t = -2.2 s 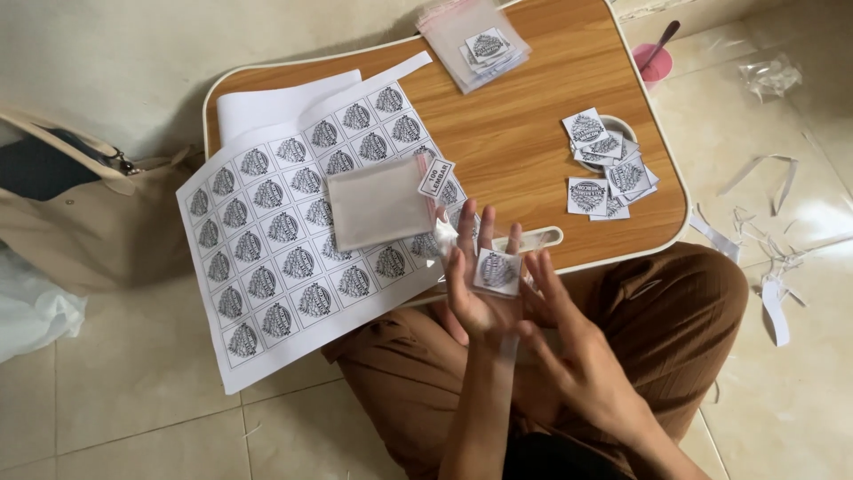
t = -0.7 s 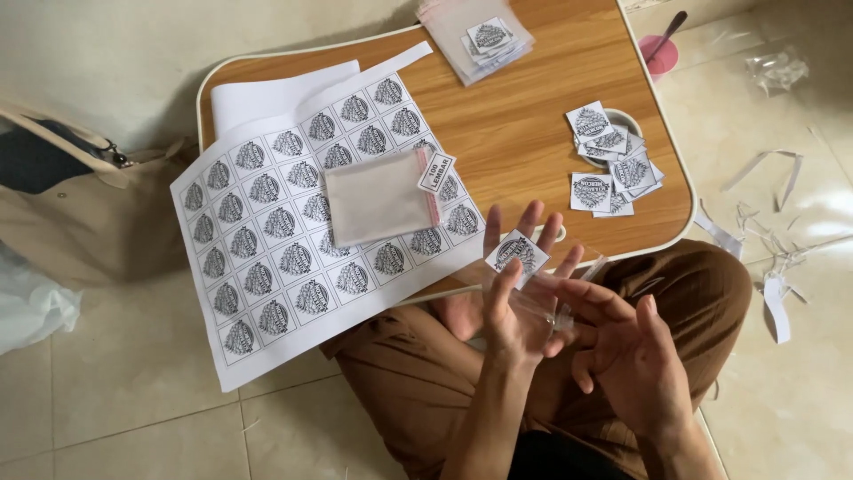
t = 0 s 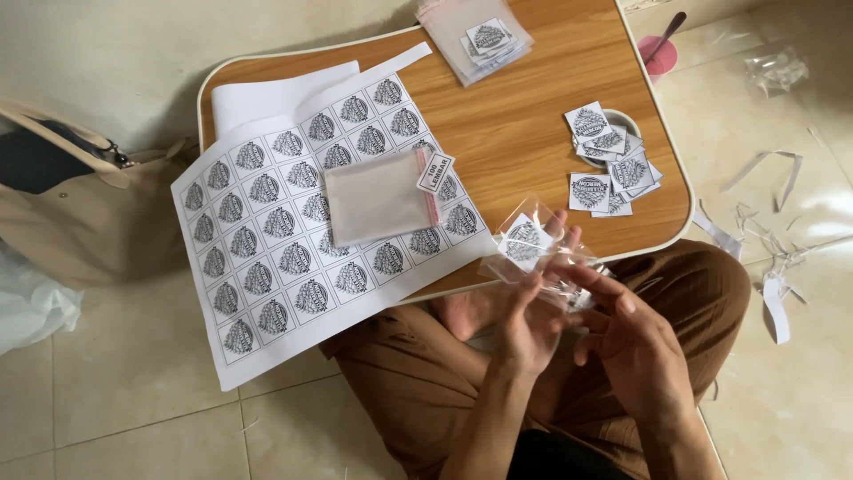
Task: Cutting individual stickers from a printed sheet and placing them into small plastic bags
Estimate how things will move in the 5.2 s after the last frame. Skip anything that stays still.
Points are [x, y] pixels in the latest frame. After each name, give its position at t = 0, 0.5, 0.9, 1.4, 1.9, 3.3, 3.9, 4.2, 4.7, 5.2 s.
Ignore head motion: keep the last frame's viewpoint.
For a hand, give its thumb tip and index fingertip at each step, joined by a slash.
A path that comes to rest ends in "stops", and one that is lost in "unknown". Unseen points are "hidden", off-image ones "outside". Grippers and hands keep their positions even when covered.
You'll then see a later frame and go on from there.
clear plastic bag: [540, 260] [575, 292] [587, 251] [515, 264] [557, 305] [524, 241] [482, 126] [466, 19] [455, 8] hidden
square printed sticker: [525, 243] [526, 291] [550, 281] [512, 300] [556, 338] [536, 276] [510, 147] [489, 37] [466, 28] hidden
left hand: [541, 282]/[552, 221] [483, 264]/[514, 220] [477, 291]/[526, 244] [504, 301]/[510, 278] [550, 330]/[546, 299] [526, 266]/[526, 256] [496, 145]/[482, 132] [452, 142]/[456, 125] [428, 47]/[419, 60] [443, 18]/[445, 48]
right hand: [623, 296]/[573, 274] [614, 301]/[605, 283] [599, 254]/[611, 268] [604, 287]/[623, 248] [598, 315]/[592, 312] [625, 261]/[601, 233] [541, 151]/[537, 155] [517, 40]/[519, 45] [533, 22]/[536, 21] [509, 27]/[519, 40]

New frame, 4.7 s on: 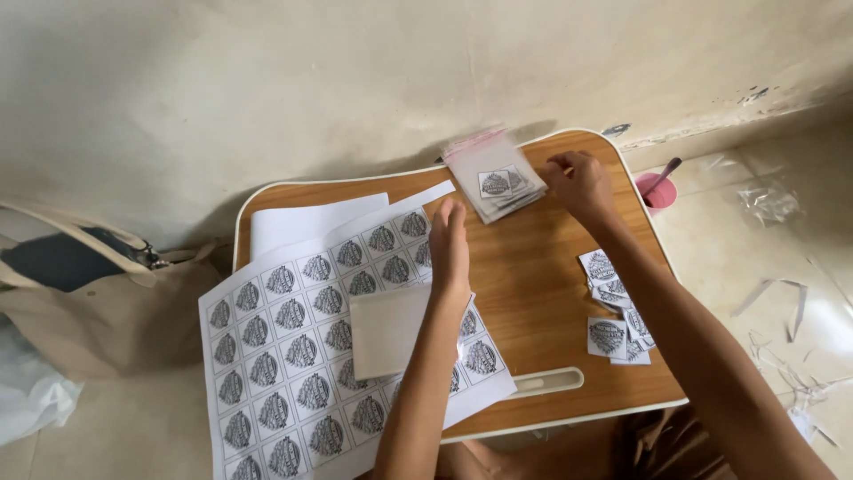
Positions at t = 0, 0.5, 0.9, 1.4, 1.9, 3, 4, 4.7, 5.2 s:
stack of bagged stickers: [493, 176] [504, 175] [515, 183] [520, 167] [532, 186] [528, 183] [514, 186] stops
left hand: [461, 202]/[449, 201] [475, 178]/[472, 189] [478, 185]/[484, 203] [512, 195]/[488, 187] [506, 194]/[498, 179] [515, 199]/[516, 195] [500, 198]/[481, 187] [497, 216]/[489, 220] [461, 247]/[456, 231]
right hand: [550, 167]/[551, 164] [527, 167]/[536, 175] [533, 172]/[539, 175] [543, 165]/[546, 155] [533, 192]/[539, 166] [605, 144]/[534, 144] [548, 183]/[551, 177] [569, 221]/[564, 211] [624, 243]/[616, 219]

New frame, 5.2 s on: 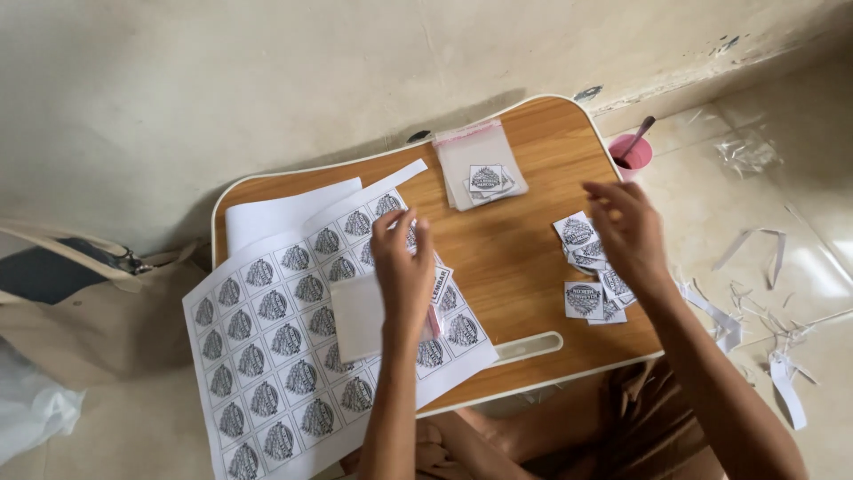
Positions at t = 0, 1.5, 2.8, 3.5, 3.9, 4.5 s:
clear plastic bag: hidden hidden [426, 301] [516, 297] [497, 326] [511, 341]
left hand: [426, 224]/[421, 209] [386, 330]/[366, 308] [386, 332]/[367, 310] [481, 370]/[493, 341] [507, 341]/[511, 329] [517, 353]/[522, 350]
right hand: [593, 207]/[584, 184] [438, 301]/[446, 302] [464, 290]/[474, 288] [558, 320]/[563, 306] [555, 353]/[532, 360] [577, 362]/[545, 326]

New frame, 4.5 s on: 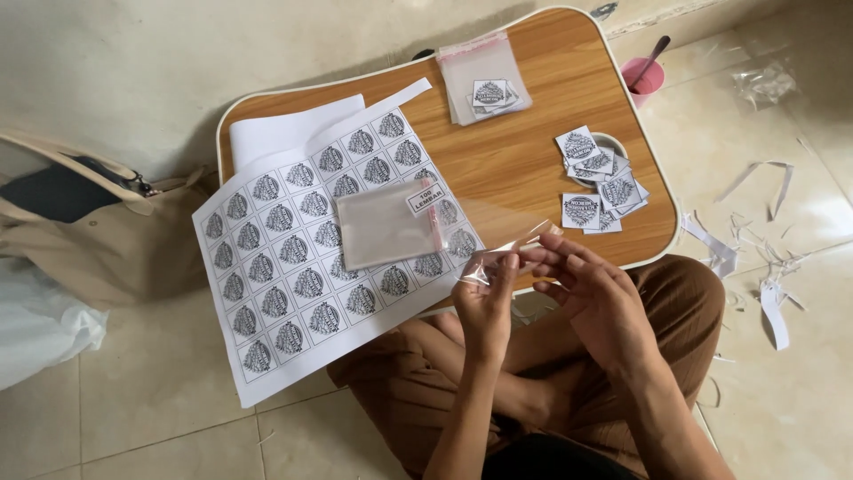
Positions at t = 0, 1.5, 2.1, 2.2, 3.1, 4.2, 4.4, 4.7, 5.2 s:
clear plastic bag: [509, 248] [520, 267] [525, 277] [525, 277] [508, 279] [479, 278] stops
left hand: [515, 257]/[519, 256] [475, 267]/[468, 237] [517, 271]/[503, 234] [522, 272]/[507, 234] [486, 272]/[478, 235] [453, 269]/[443, 235] stops
right hand: [572, 262]/[542, 235] [585, 271]/[521, 248] [596, 267]/[517, 245] [598, 267]/[518, 243] [583, 280]/[521, 270] [571, 247]/[605, 236] [589, 238]/[609, 231] [573, 231]/[606, 222] [578, 237]/[586, 223]

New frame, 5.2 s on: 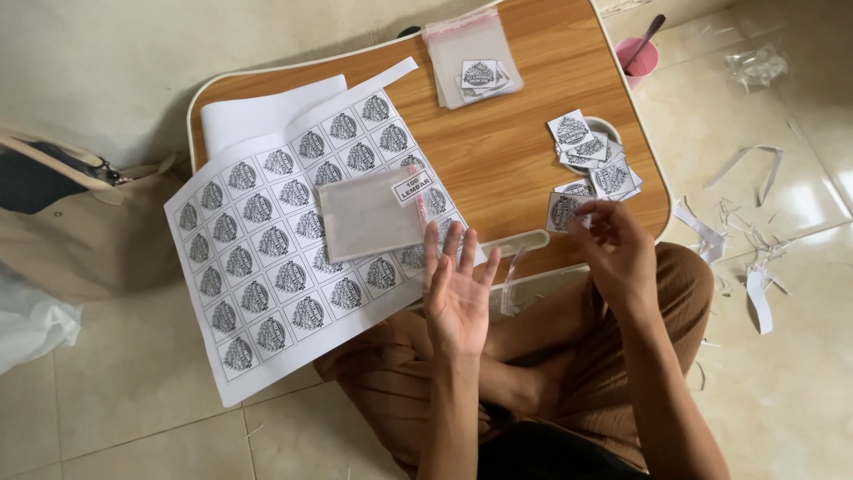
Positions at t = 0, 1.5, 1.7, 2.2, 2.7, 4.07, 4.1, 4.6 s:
clear plastic bag: [469, 269] [481, 267] [486, 263] [483, 258] [485, 261] [506, 269] [506, 269] [490, 263]
square printed sticker: [569, 213] [517, 266] [508, 265] [495, 257] [486, 257] [483, 247] [483, 247] [457, 241]
left hand: [443, 258]/[430, 224] [457, 253]/[449, 219] [465, 253]/[456, 221] [458, 248]/[448, 216] [467, 246]/[457, 215] [500, 261]/[495, 221] [501, 262]/[503, 223] [463, 253]/[473, 224]
right hand: [568, 228]/[577, 213] [530, 282]/[553, 259] [527, 284]/[533, 276] [559, 278]/[538, 267] [561, 285]/[535, 268] [565, 285]/[524, 264] [565, 284]/[524, 264] [583, 288]/[583, 251]

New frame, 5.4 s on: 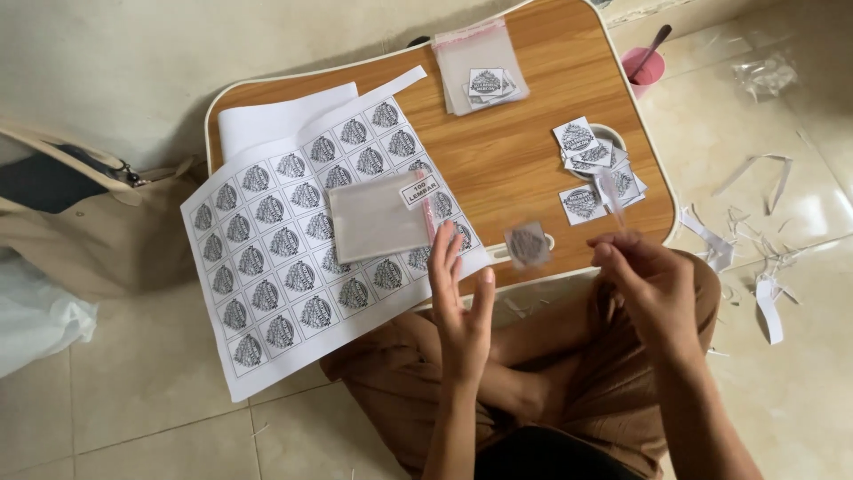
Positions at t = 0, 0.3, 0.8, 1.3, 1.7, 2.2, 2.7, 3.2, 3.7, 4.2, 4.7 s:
clear plastic bag: [560, 224] [557, 248] [529, 216] [500, 99] [470, 66] [473, 69] hidden hidden hidden hidden hidden
square printed sticker: [528, 244] [531, 278] [531, 254] [500, 129] [472, 83] [470, 91] stops
left hand: [494, 272]/[442, 227] [526, 280]/[495, 221] [508, 261]/[510, 252] [474, 244]/[476, 223] [477, 241]/[475, 220] [474, 244]/[472, 221] [385, 243]/[359, 214] [387, 246]/[364, 222] [385, 246]/[370, 223] stops
right hand: [593, 253]/[592, 244] [590, 254]/[588, 247] [566, 251]/[561, 243] [536, 121]/[538, 118] [502, 71]/[506, 68] [528, 88]/[537, 63] [472, 222]/[464, 216] [438, 224]/[449, 221] [441, 217]/[448, 213] [438, 220]/[447, 216] [454, 208]/[459, 210]

